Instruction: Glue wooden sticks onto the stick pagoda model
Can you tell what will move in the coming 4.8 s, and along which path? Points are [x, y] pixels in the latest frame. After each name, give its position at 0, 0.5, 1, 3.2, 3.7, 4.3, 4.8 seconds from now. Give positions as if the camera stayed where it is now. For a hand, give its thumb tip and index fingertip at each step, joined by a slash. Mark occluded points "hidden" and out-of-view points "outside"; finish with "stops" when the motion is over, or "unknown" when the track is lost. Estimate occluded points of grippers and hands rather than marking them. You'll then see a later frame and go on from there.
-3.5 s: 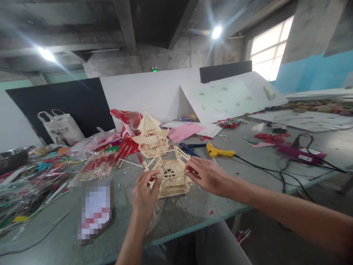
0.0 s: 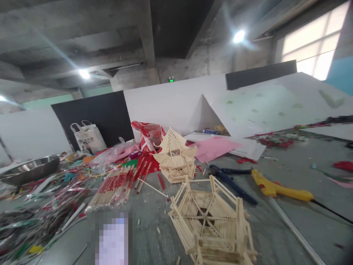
long wooden stick: hidden hidden hidden hidden hidden [212, 244] outside
dark blue cutting pliers: [229, 179] [229, 179] [229, 179] [229, 179] [219, 165] outside outside

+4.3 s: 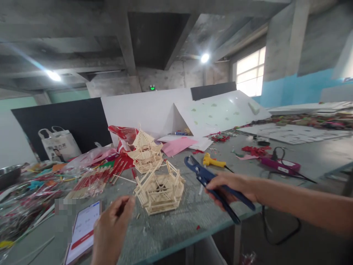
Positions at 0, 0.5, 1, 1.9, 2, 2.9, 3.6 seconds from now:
long wooden stick: [147, 179] [157, 192] [153, 195] [160, 185] [163, 180] [179, 160] [182, 131]
dark blue cutting pliers: [212, 184] [195, 234] [170, 236] [176, 221] [178, 219] [197, 198] [197, 154]
left hand: [133, 200]/[133, 206] [146, 208]/[148, 216] [134, 223]/[137, 226] [142, 208]/[144, 204] [145, 204]/[147, 200] [162, 177]/[162, 178] [172, 141]/[170, 145]
right hand: [208, 188]/[208, 193] outside/[211, 257] outside outside unknown

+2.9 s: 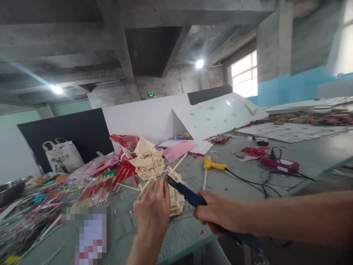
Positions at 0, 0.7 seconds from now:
long wooden stick: [178, 165] [180, 137]
dark blue cutting pliers: [197, 201] [195, 158]
left hand: [163, 182]/[163, 184] [171, 147]/[170, 151]
right hand: [200, 216]/[203, 219] [191, 164]/[195, 168]

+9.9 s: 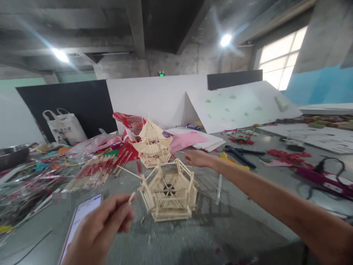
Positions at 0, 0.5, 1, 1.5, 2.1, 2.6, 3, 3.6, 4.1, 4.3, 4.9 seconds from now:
short wooden stick piece: [131, 197] [176, 195] [178, 194] [179, 197] [180, 197] [178, 196] [179, 197] [178, 199] [179, 198] stops
left hand: [131, 206]/[135, 200] [177, 201]/[175, 199] [177, 200]/[176, 197] [177, 201]/[177, 199] [177, 201]/[176, 202] [176, 200]/[175, 200] [178, 201]/[176, 202] [178, 201]/[174, 202] [178, 201]/[174, 202] [179, 202]/[174, 204] [179, 198]/[175, 199]
right hand: [188, 161]/[189, 164] [212, 207]/[210, 210] [209, 210]/[207, 214] [208, 212]/[207, 215] stops

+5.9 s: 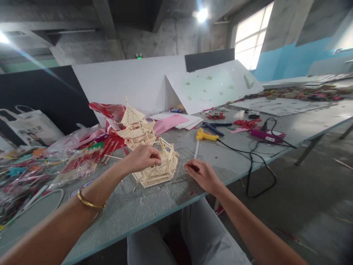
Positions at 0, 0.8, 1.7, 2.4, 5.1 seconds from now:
dark blue cutting pliers: [214, 127] [214, 127] [214, 127] [214, 127] [167, 206]
short wooden stick piece: [161, 162] [161, 162] [171, 168] [183, 173] [113, 196]
left hand: [161, 162]/[158, 165] [161, 163]/[158, 166] [166, 169]/[166, 173] [183, 176]/[179, 181] [111, 200]/[115, 209]
right hand: [187, 167]/[186, 170] [188, 164]/[187, 168] [180, 171]/[173, 171] [188, 176]/[181, 178] [184, 227]/[179, 228]

